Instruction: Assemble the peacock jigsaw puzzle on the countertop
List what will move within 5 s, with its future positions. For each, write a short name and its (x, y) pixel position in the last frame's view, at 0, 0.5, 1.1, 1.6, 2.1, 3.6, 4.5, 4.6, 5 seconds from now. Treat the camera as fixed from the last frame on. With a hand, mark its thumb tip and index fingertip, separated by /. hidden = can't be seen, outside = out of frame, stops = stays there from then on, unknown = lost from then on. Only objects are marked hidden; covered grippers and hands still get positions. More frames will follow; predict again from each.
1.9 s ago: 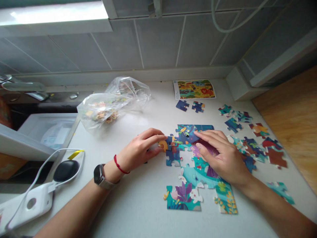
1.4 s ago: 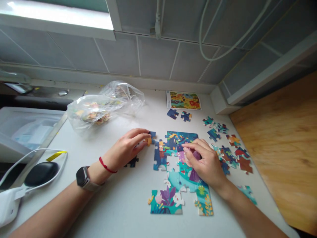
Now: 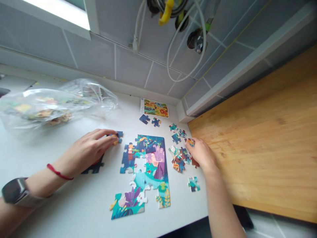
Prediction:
orange and yellow puzzle piece: (190, 142) (189, 140) (150, 164) (152, 173) stops
red and teal puzzle piece: (193, 152) (193, 152) (193, 152) (193, 152) (193, 152) (190, 145) (94, 186) (95, 185) (93, 186)
left hand: (113, 143)/(118, 142) (111, 141)/(117, 139) (98, 166)/(107, 149) (97, 164)/(107, 151) (98, 162)/(106, 150) (85, 169)/(97, 144) (92, 174)/(101, 152) stops
right hand: (187, 142)/(189, 140) (186, 142)/(190, 137) (153, 173)/(150, 165) (155, 186)/(150, 181) (191, 160)/(194, 153) (188, 141)/(191, 141) (98, 194)/(94, 179) (100, 195)/(95, 178) (96, 194)/(92, 180)

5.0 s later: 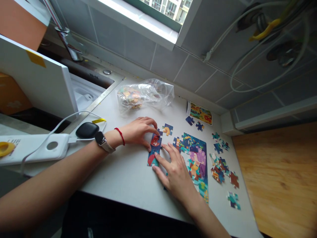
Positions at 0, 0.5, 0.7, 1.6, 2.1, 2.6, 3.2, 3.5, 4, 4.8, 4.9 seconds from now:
blue, orange and brown puzzle piece: (217, 175) (217, 175) (217, 175) (217, 175) (217, 175) (221, 176) (235, 183) hidden hidden hidden (234, 180)
brown puzzle piece with blue patterned end: hidden hidden hidden hidden hidden hidden (217, 173) (217, 173) (221, 174) (231, 184) (235, 189)
left hand: (152, 150)/(159, 137) (153, 151)/(159, 136) (153, 150)/(159, 136) (159, 131)/(159, 130) (148, 168)/(154, 157) (143, 167)/(147, 163) (141, 169)/(150, 162) (140, 168)/(151, 163) (141, 168)/(149, 162) (167, 178)/(176, 173) (194, 184)/(200, 181)
right hand: (156, 166)/(153, 155) (167, 168)/(165, 155) (193, 172)/(191, 162) (226, 192)/(228, 180) (215, 179)/(220, 168) (216, 177)/(218, 168) (236, 188)/(234, 177) (218, 178)/(219, 168) (223, 178)/(222, 169) (232, 190)/(233, 179) (237, 196)/(238, 185)

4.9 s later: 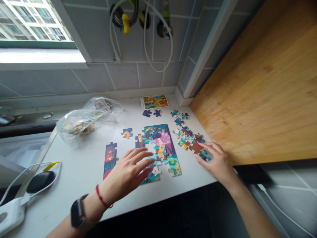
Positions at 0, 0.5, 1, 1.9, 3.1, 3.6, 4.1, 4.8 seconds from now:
brown puzzle piece with blue patterned end: (196, 147) (195, 161) (194, 161) (127, 162) (125, 158) (121, 158) stops
left hand: (150, 168)/(156, 161) (181, 138)/(189, 132) (185, 135)/(191, 129) (121, 160)/(124, 154) (114, 163)/(118, 147) (119, 164)/(122, 153) (120, 168)/(128, 154) (115, 175)/(121, 159)
right hand: (197, 152)/(197, 143) (199, 167)/(197, 158) (199, 167)/(198, 158) (132, 167)/(127, 163) (129, 165)/(124, 159) (162, 162)/(156, 160) (202, 149)/(202, 143) (201, 143)/(199, 138)

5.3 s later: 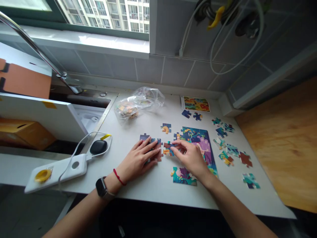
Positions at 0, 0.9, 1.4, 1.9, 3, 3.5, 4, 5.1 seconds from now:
blue, orange and brown puzzle piece: (169, 149) (166, 143) (166, 155) (164, 156) stops
mostly plain brown puzzle piece: (245, 159) (245, 159) (245, 159) (245, 159) (247, 160) (243, 159) (185, 150) (171, 141)
left hand: (155, 160)/(161, 149) (154, 159)/(159, 149) (154, 159)/(159, 148) (154, 159)/(160, 148) (154, 165)/(163, 158) (154, 161)/(161, 153) stops
right hand: (171, 147)/(170, 144) (165, 147)/(165, 138) (167, 159)/(167, 152) (163, 160)/(160, 152) (241, 161)/(239, 153) (241, 162)/(242, 150) (188, 158)/(181, 143) (169, 147)/(165, 136)

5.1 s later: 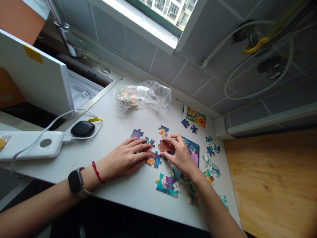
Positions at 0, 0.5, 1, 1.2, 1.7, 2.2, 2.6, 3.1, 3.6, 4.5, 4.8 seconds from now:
mostly plain brown puzzle piece: (165, 146) (164, 144) (159, 147) (159, 146) (157, 150) (157, 150) (158, 151) (200, 179) (229, 206) (224, 185) (201, 186)
left hand: (144, 159)/(152, 155) (144, 159)/(153, 155) (144, 159)/(152, 155) (143, 158)/(150, 155) (144, 159)/(150, 156) (142, 154)/(151, 147) (140, 154)/(148, 149) (134, 194)/(143, 189) (130, 178)/(138, 164) (141, 205)/(152, 208) (141, 190)/(152, 189)
right hand: (162, 151)/(161, 139) (162, 147)/(162, 142) (163, 151)/(156, 145) (160, 153)/(155, 149) (174, 157)/(170, 155) (159, 156)/(161, 143) (164, 151)/(165, 151) (203, 183)/(196, 167) (237, 211)/(228, 196) (228, 189)/(226, 187) (203, 190)/(200, 172)

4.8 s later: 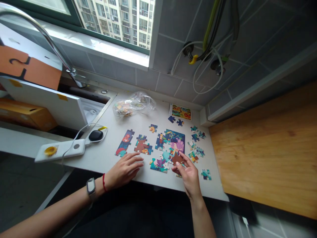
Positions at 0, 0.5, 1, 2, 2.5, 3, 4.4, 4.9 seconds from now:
mostly plain brown puzzle piece: (177, 159) (146, 171) (140, 165) (135, 157) (136, 160) (134, 166) (136, 156) (136, 157)
left hand: (137, 168)/(144, 166) (142, 175)/(144, 164) (137, 165)/(140, 162) (132, 159)/(134, 158) (129, 160)/(132, 162) (131, 169)/(135, 164) (138, 156)/(136, 153) (138, 158)/(138, 153)
right hand: (175, 161)/(179, 152) (144, 175)/(150, 168) (142, 171)/(145, 161) (139, 170)/(134, 159) (144, 163)/(142, 151) (143, 162)/(143, 161) (142, 166)/(137, 153) (143, 164)/(138, 153)

